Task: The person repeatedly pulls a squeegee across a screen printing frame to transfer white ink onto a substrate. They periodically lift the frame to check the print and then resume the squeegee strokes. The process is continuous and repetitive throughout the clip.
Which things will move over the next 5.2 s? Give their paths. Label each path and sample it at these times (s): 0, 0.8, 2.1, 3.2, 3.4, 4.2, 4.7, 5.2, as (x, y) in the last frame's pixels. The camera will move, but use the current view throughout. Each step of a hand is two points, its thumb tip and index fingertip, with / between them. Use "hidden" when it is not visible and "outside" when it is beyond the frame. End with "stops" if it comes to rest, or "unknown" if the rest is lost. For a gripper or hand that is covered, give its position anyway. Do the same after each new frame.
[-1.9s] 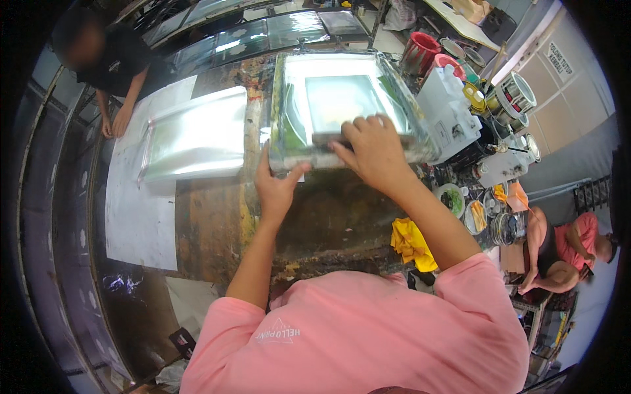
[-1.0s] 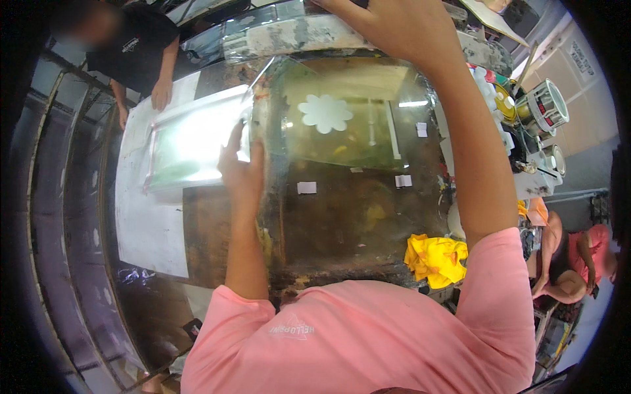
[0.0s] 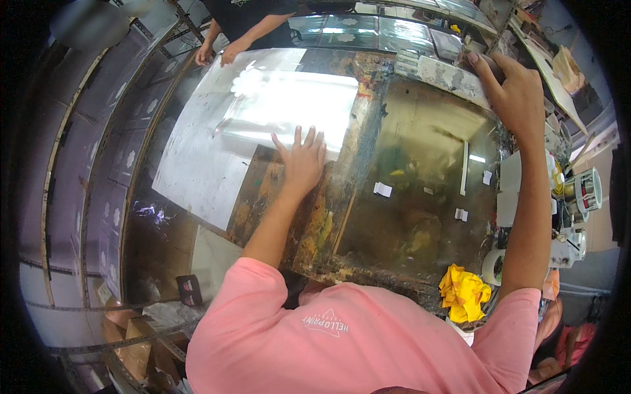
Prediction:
screen printing frame: (463, 84) (486, 99) (464, 131) (439, 145) (441, 144) (474, 103) (473, 76) (474, 87)
wooden squeegee: (488, 67) (495, 75) (473, 133) (448, 115) (448, 157) (494, 89) (499, 61) (493, 72)
clear plastic sheet: (291, 113) (413, 155) (432, 176) hidden hidden (443, 155) (422, 113) (333, 86)
left hand: (323, 146)/(319, 130) (428, 205)/(417, 164) (411, 150)/(385, 117) (389, 213)/(369, 163) (389, 210)/(369, 161) (398, 203)/(372, 162) (338, 119)/(327, 101) (294, 121)/(275, 101)
right hand: (472, 61)/(490, 63) (467, 59)/(487, 77) (449, 122)/(466, 112) (430, 114)/(436, 107) (426, 158)/(437, 152) (473, 80)/(489, 82) (483, 51)/(501, 74) (476, 64)/(491, 63)

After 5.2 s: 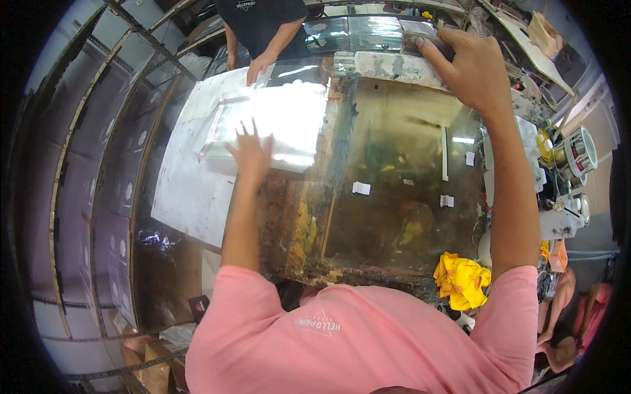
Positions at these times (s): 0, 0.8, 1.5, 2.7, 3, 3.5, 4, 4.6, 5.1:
screen printing frame: (429, 69) (448, 75) (434, 76) (418, 132) (416, 137) (415, 133) (414, 132) (427, 76) (420, 53)
wooden squeegee: (446, 49) (433, 46) hidden (430, 161) (420, 190) (418, 89) (421, 180) (443, 53) (443, 30)
clear plastic sheet: (291, 98) (268, 59) hidden hidden hidden hidden hidden hidden hidden
clear plastic sheet: hidden (323, 129) (403, 149) hidden hidden hidden hidden (407, 146) (366, 118)
left hand: (271, 135)/(250, 119) (361, 159)/(347, 147) (444, 213)/(432, 164) (381, 184)/(351, 150) (372, 210)/(347, 173) (377, 211)/(345, 163) (378, 200)/(345, 158) (392, 202)/(356, 158) (303, 126)/(291, 108)
right hand: (424, 45)/(444, 40) (405, 36)/(425, 44) (417, 21)/(444, 30) (409, 161)/(422, 154) (400, 200)/(407, 185) (399, 95)/(407, 89) (407, 183)/(422, 174) (422, 52)/(442, 46) (422, 26)/(452, 43)

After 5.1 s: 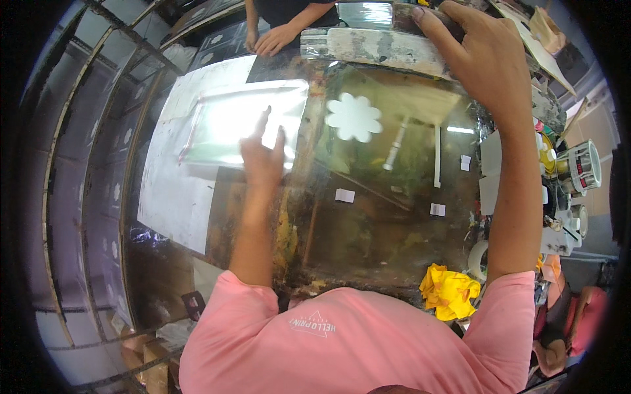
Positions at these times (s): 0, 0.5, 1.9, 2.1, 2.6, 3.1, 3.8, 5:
screen printing frame: (414, 51) (415, 67) (394, 64) (388, 65) (419, 123) (405, 139) (403, 133) (405, 44)
wooden squeegee: (446, 24) (445, 44) hidden hidden (432, 123) (408, 188) (415, 124) hidden
clear plastic sheet: (351, 118) (267, 103) hidden hidden hidden hidden hidden hidden
clear plastic sheet: hidden hidden (397, 153) (398, 153) (393, 183) hidden hidden (389, 134)
left hand: (280, 128)/(268, 108) (249, 137)/(229, 121) (432, 234)/(430, 181) (432, 234)/(432, 183) (355, 154)/(323, 113) (358, 216)/(331, 173) (361, 216)/(327, 167) (339, 145)/(320, 121)
right hand: (418, 17)/(455, 40) (423, 37)/(447, 31) outside/(445, 6) outside/(447, 10) (405, 117)/(430, 106) (388, 197)/(397, 180) (392, 129)/(403, 120) (425, 12)/(448, 31)

